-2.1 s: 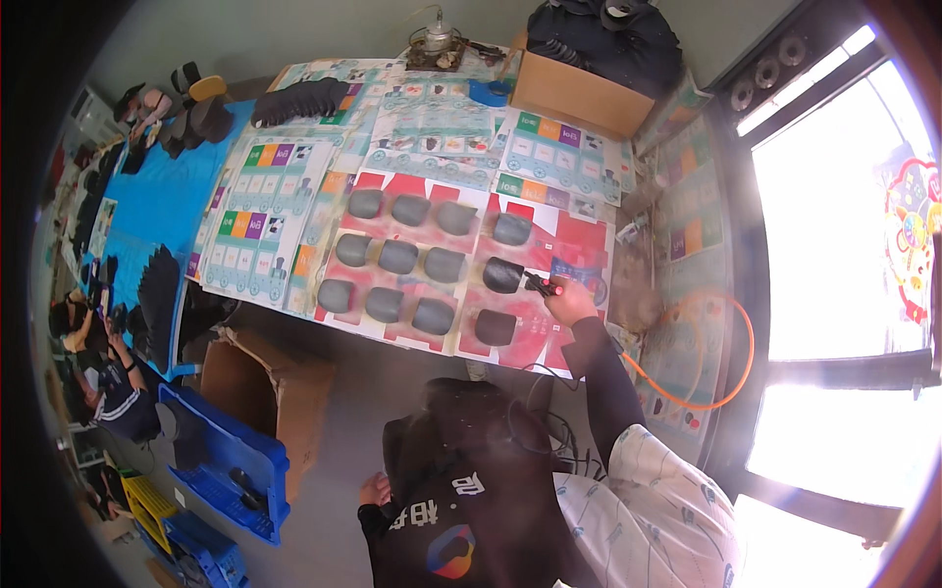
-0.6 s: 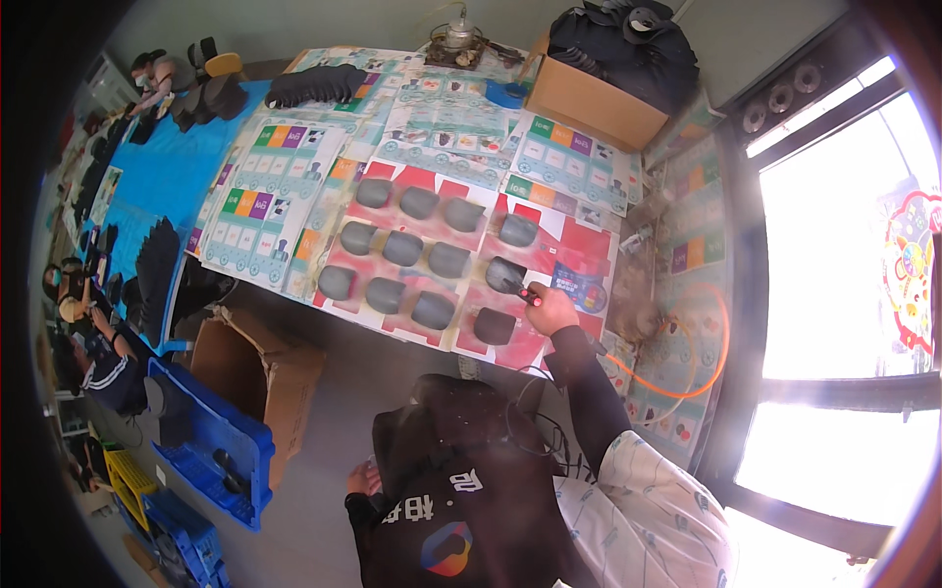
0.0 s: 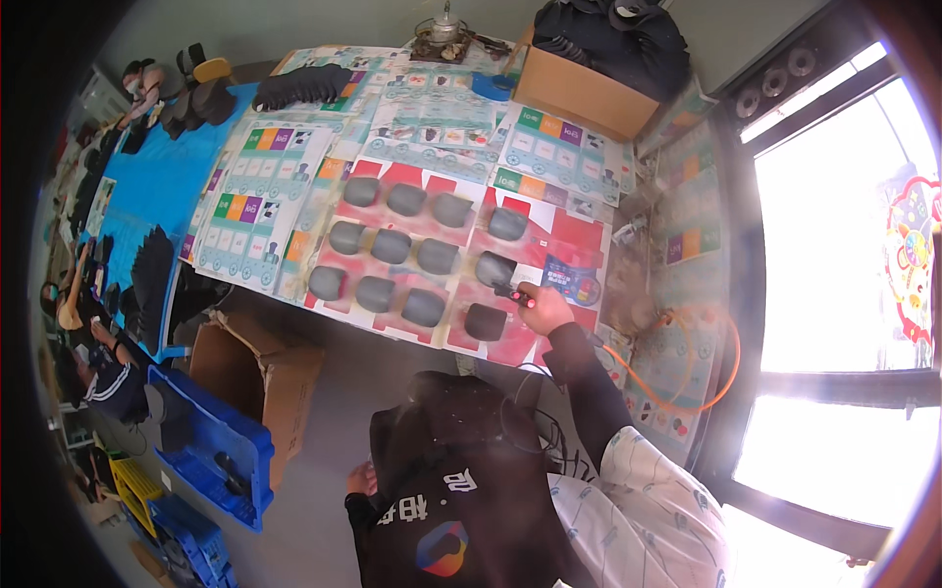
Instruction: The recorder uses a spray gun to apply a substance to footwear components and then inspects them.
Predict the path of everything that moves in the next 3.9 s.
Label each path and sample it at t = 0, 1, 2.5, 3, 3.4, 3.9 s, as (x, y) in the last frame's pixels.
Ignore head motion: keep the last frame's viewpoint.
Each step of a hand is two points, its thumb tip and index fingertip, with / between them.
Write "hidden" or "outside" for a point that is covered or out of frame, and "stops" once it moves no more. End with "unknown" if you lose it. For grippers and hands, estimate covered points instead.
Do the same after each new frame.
black spray gun: (520, 295) (528, 257) (530, 245) (532, 247) (520, 251) (529, 278)
right hand: (525, 299)/(520, 290) (538, 260)/(533, 257) (548, 256)/(545, 256) (544, 258)/(543, 255) (515, 256)/(506, 247) (546, 289)/(560, 266)

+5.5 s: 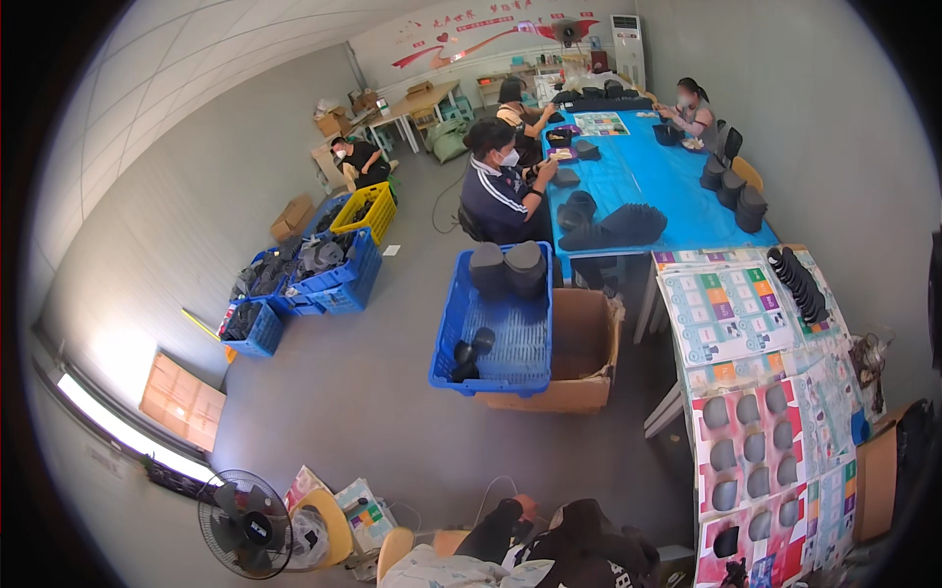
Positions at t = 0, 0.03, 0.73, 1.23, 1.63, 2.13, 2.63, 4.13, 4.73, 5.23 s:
black spray gun: (734, 575) (734, 575) (734, 578) (762, 559) (765, 559) (761, 567) (758, 567) (752, 566) (760, 565) (807, 536)
left hand: (540, 507)/(537, 508) (539, 508)/(536, 509) (538, 511)/(533, 511) (529, 495)/(529, 499) (530, 486)/(533, 491) (531, 498)/(533, 501) (530, 496)/(532, 501) (530, 498)/(532, 502) (529, 492)/(533, 498) (550, 489)/(547, 489)
right hand: (730, 587)/outside (730, 586)/outside outside/(734, 582) (728, 578)/(733, 576) (730, 571)/(736, 567) (727, 580)/(731, 579) (724, 580)/(731, 576) (719, 575)/(722, 573) (725, 580)/(729, 576) (758, 553)/(758, 545)

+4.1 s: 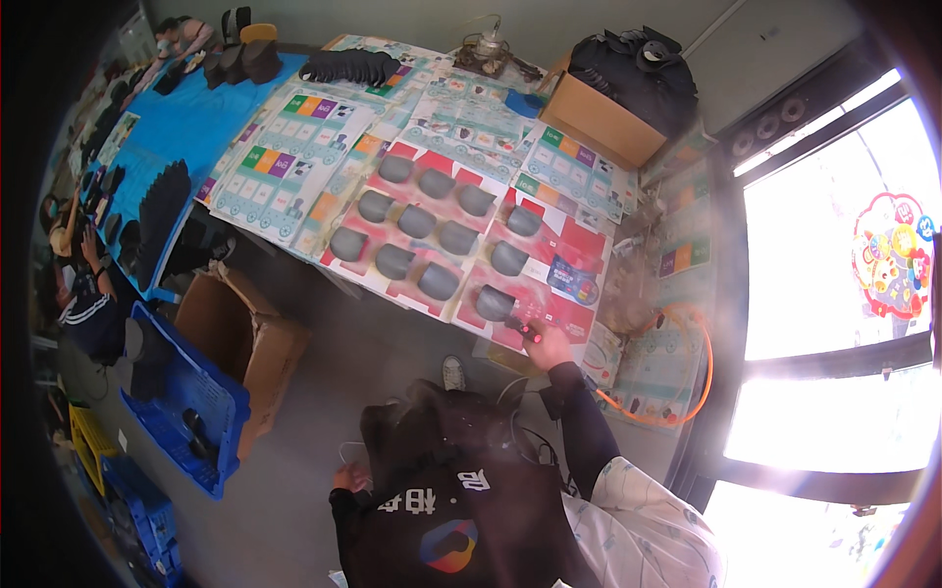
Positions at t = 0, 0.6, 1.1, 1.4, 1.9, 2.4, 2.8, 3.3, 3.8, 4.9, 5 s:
black spray gun: (524, 329) (531, 323) (527, 270) (528, 264) (523, 263) (517, 267) (531, 272) (539, 270) (525, 277) (570, 334) (570, 334)
left hand: (352, 458)/(358, 456) (345, 456)/(355, 453) (343, 444)/(344, 443) (333, 416)/(335, 418) (338, 414)/(340, 417) (341, 410)/(343, 413) (342, 411)/(344, 415) (343, 412)/(346, 415) (345, 414)/(348, 417) (289, 467)/(292, 459) (306, 456)/(309, 448)
right hand: (525, 334)/(527, 327) (536, 331)/(536, 323) (532, 285)/(525, 278) (534, 279)/(524, 272) (534, 280)/(526, 282) (529, 282)/(516, 277) (540, 290)/(535, 293) (546, 290)/(539, 289) (534, 293)/(528, 291) (477, 369)/(482, 373) (491, 409)/(494, 409)

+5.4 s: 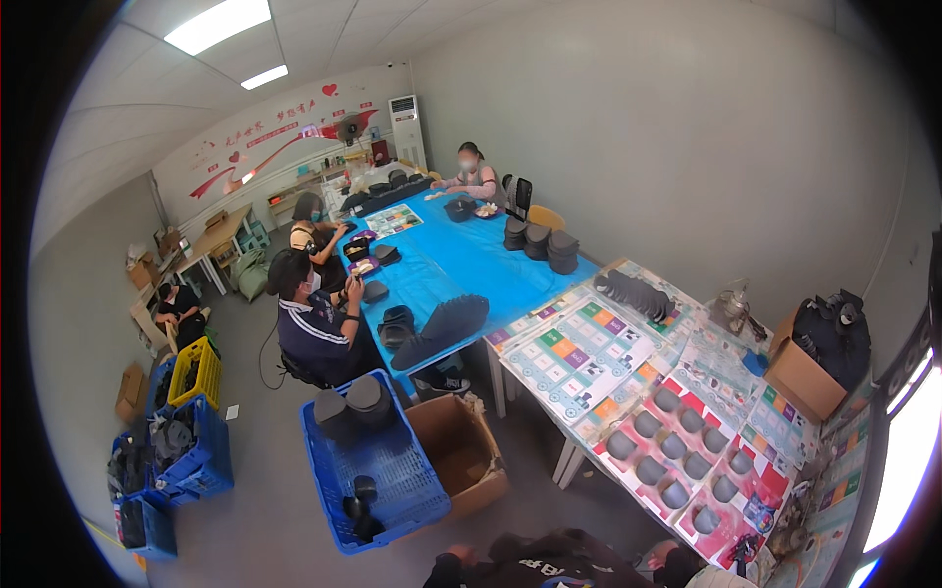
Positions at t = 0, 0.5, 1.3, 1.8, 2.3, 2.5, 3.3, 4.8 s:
gray shoe toe cap: (620, 444) (620, 444) (623, 443) (591, 408) (579, 355) (580, 325) (601, 304) (601, 304)
gray shoe toe cap: (649, 469) (649, 469) (657, 461) (639, 461) (650, 419) (623, 344) (627, 300) hidden
gray shoe toe cap: (673, 445) (673, 445) (673, 445) (673, 445) (673, 445) (673, 445) (673, 445) (664, 426)
left hand: (484, 557)/(480, 547) (507, 506)/(504, 508) (632, 457)/(615, 419) (587, 428)/(586, 391) (569, 375)/(581, 345) (571, 343)/(583, 315) (582, 339)/(580, 308) (615, 405)/(616, 368)
right hand: (644, 557)/(648, 559) (639, 524)/(642, 528) (643, 472)/(670, 473) (636, 469)/(659, 475) (627, 442)/(666, 449) (606, 378)/(632, 369) (602, 340)/(623, 320) (656, 431)/(683, 429)

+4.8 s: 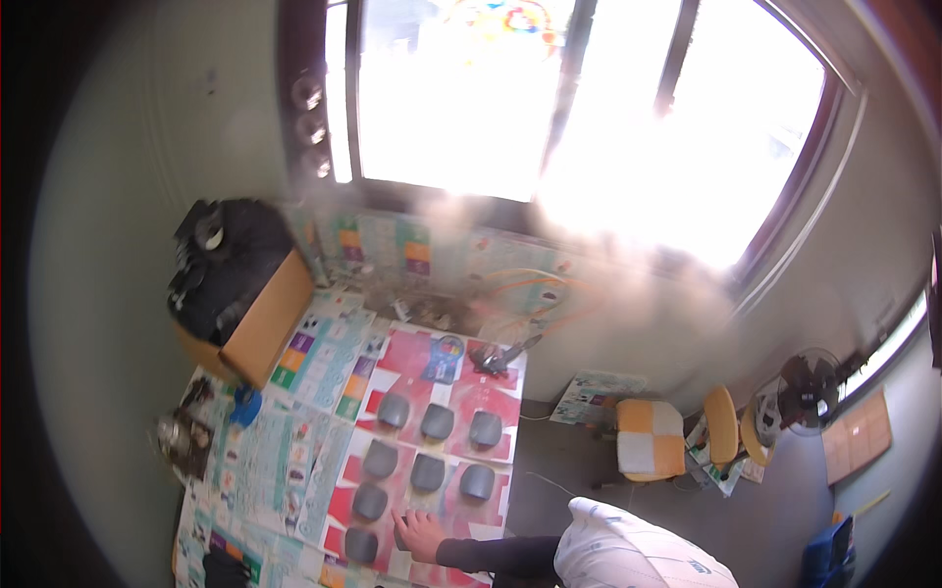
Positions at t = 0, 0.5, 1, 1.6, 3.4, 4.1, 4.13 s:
gray shoe toe cap: (406, 531) outside hidden hidden hidden outside outside
gray shoe toe cap: (427, 472) (427, 472) (427, 472) (427, 472) (432, 467) outside outside
gray shoe toe cap: (477, 482) (477, 482) (477, 482) (477, 482) (489, 474) (402, 558) (393, 573)
left hand: outside outside outside outside (431, 451)/(392, 475) outside outside
right hand: (416, 537)/(398, 505) outside/(288, 584) outside/(288, 579) (490, 518)/(490, 497) (479, 474)/(479, 451) (419, 556)/(379, 533) (406, 567)/(364, 551)

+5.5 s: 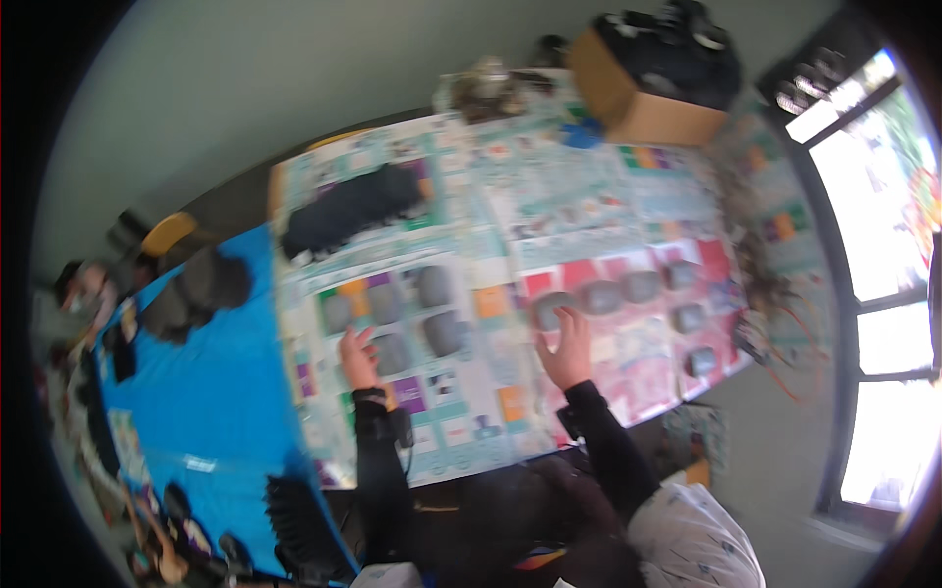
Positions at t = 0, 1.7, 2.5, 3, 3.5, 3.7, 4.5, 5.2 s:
gray shoe toe cap: (553, 310) (376, 426) (357, 418) (366, 421) (348, 425) stops
gray shoe toe cap: (601, 297) (419, 400) (407, 398) (405, 400) (394, 408) stops
gray shoe toe cap: (640, 287) (640, 287) (640, 287) (640, 287) (640, 287) (640, 287) (616, 285) (402, 468)
gray shoe toe cap: (687, 318) (687, 318) (687, 318) (687, 318) (687, 318) (687, 318) (667, 322) (473, 386)
left hand: (348, 326)/(354, 324) (385, 440)/(365, 402) (369, 434)/(345, 400) (371, 440)/(352, 398) (349, 463)/(309, 469) (411, 433)/(371, 439) (627, 278)/(588, 268) (395, 464)/(380, 440)
right hand: (541, 334)/(558, 306) (429, 404)/(407, 376) (414, 423)/(393, 382) (418, 418)/(403, 382) (457, 404)/(449, 373) (579, 360)/(589, 328) (664, 317)/(695, 303) (485, 391)/(467, 356)

